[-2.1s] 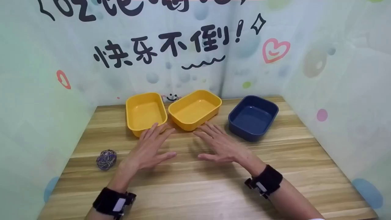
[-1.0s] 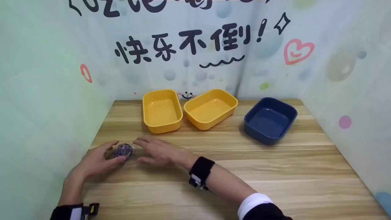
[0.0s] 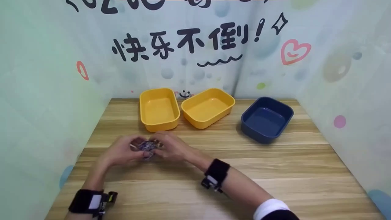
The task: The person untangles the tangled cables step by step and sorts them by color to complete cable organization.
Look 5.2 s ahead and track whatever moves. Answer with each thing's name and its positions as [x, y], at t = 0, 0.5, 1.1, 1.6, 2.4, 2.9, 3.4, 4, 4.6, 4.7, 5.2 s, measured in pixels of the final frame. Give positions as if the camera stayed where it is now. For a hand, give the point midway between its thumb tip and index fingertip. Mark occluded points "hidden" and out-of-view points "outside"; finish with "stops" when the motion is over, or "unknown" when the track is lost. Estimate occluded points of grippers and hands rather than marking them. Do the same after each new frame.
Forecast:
tangled bundle of multicolored cables: [147, 149] [183, 135] [209, 117] [209, 117] [205, 120] [198, 115] [187, 111] [186, 108] [198, 112] stops
thin white cable: hidden hidden hidden hidden hidden [217, 112] [213, 120] stops
left hand: [148, 144] [182, 131] [208, 113] [207, 109] [210, 116] [204, 112] [194, 107] [192, 102] [203, 105] stops
right hand: [150, 142] [184, 130] [211, 113] [211, 113] [214, 116] [224, 108] [227, 118] [230, 116] [213, 115] [213, 116] [217, 117]

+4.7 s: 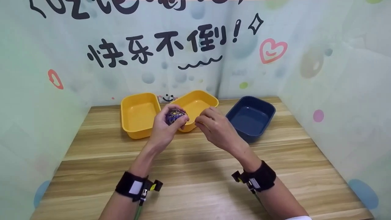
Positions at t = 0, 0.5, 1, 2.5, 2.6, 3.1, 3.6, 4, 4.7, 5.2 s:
tangled bundle of multicolored cables: [175, 117] [174, 117] [175, 117] [161, 112] [162, 112] [164, 113] [165, 114] [166, 113] [174, 116] [177, 118]
thin white cable: [192, 122] [194, 122] [196, 121] [251, 114] [252, 115] [257, 109] [258, 110] [259, 112] [261, 117] [261, 117]
left hand: [184, 109] [182, 107] [181, 108] [167, 102] [168, 102] [171, 104] [172, 106] [172, 103] [181, 107] [184, 109]
right hand: [194, 119] [198, 120] [201, 117] [250, 98] [252, 100] [256, 110] [258, 112] [241, 100] [192, 114] [190, 117]

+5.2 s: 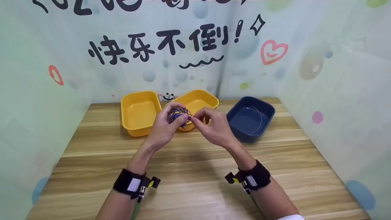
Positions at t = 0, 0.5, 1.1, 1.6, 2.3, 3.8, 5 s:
tangled bundle of multicolored cables: [178, 116] [172, 113] [160, 107] [160, 107] [165, 110] [155, 106] [152, 105]
thin black cable: hidden [188, 121] [191, 110] [192, 112] [187, 116] [195, 117] [197, 105]
left hand: [185, 107] [178, 102] [164, 95] [165, 95] [171, 98] [160, 95] [157, 94]
right hand: [192, 115] [198, 113] [212, 105] [213, 104] [196, 110] [216, 106] [195, 98]

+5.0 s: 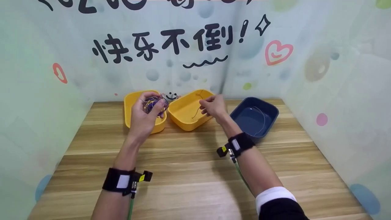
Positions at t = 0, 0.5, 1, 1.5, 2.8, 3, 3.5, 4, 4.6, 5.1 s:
tangled bundle of multicolored cables: [155, 105] [161, 108] [173, 112] [180, 116] [183, 117] [179, 116] [182, 118] [185, 123] [169, 114] [162, 108]
thin black cable: [200, 105] [192, 112] [195, 106] stops
thin black cable: hidden hidden hidden hidden [201, 118] [204, 123] [204, 120] [205, 127] [196, 123] [195, 120]
left hand: [161, 94] [169, 98] [179, 102] [187, 107] [189, 108] [185, 106] [188, 109] [192, 116] [176, 104] [167, 97]
right hand: [199, 98] [195, 104] [204, 104] [203, 111] [202, 119] [205, 118] [204, 117] [201, 107] [210, 112] [211, 116]

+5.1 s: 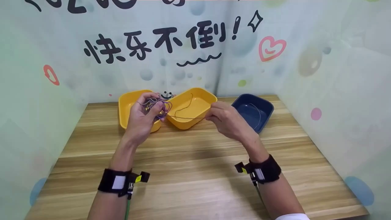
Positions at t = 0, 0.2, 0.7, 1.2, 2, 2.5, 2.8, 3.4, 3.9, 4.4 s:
tangled bundle of multicolored cables: [155, 108] [151, 106] [158, 108] [169, 111] [162, 109] [154, 106] [144, 103] [148, 105] [154, 107] [158, 110]
thin black cable: [189, 119] [191, 116] [188, 121] [186, 123] [190, 121] [195, 119] [205, 109] [207, 90] [193, 108] [197, 102]
left hand: [160, 96] [156, 94] [162, 96] [172, 99] [166, 96] [158, 93] [147, 89] [150, 90] [158, 93] [163, 96]
right hand: [205, 114] [211, 109] [208, 105] [187, 120] [196, 118] [204, 117] [209, 109] [203, 89] [193, 101] [197, 98]

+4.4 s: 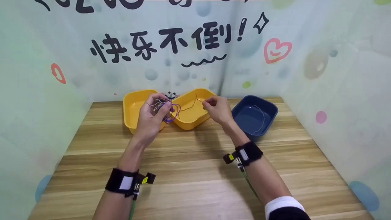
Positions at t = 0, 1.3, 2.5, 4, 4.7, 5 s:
tangled bundle of multicolored cables: [163, 110] [186, 123] [188, 123] [176, 115] [170, 115] [171, 114]
left hand: [168, 97] [195, 119] [195, 118] [182, 105] [179, 109] [179, 108]
right hand: [202, 99] [194, 120] [199, 121] [202, 105] [217, 103] [213, 106]

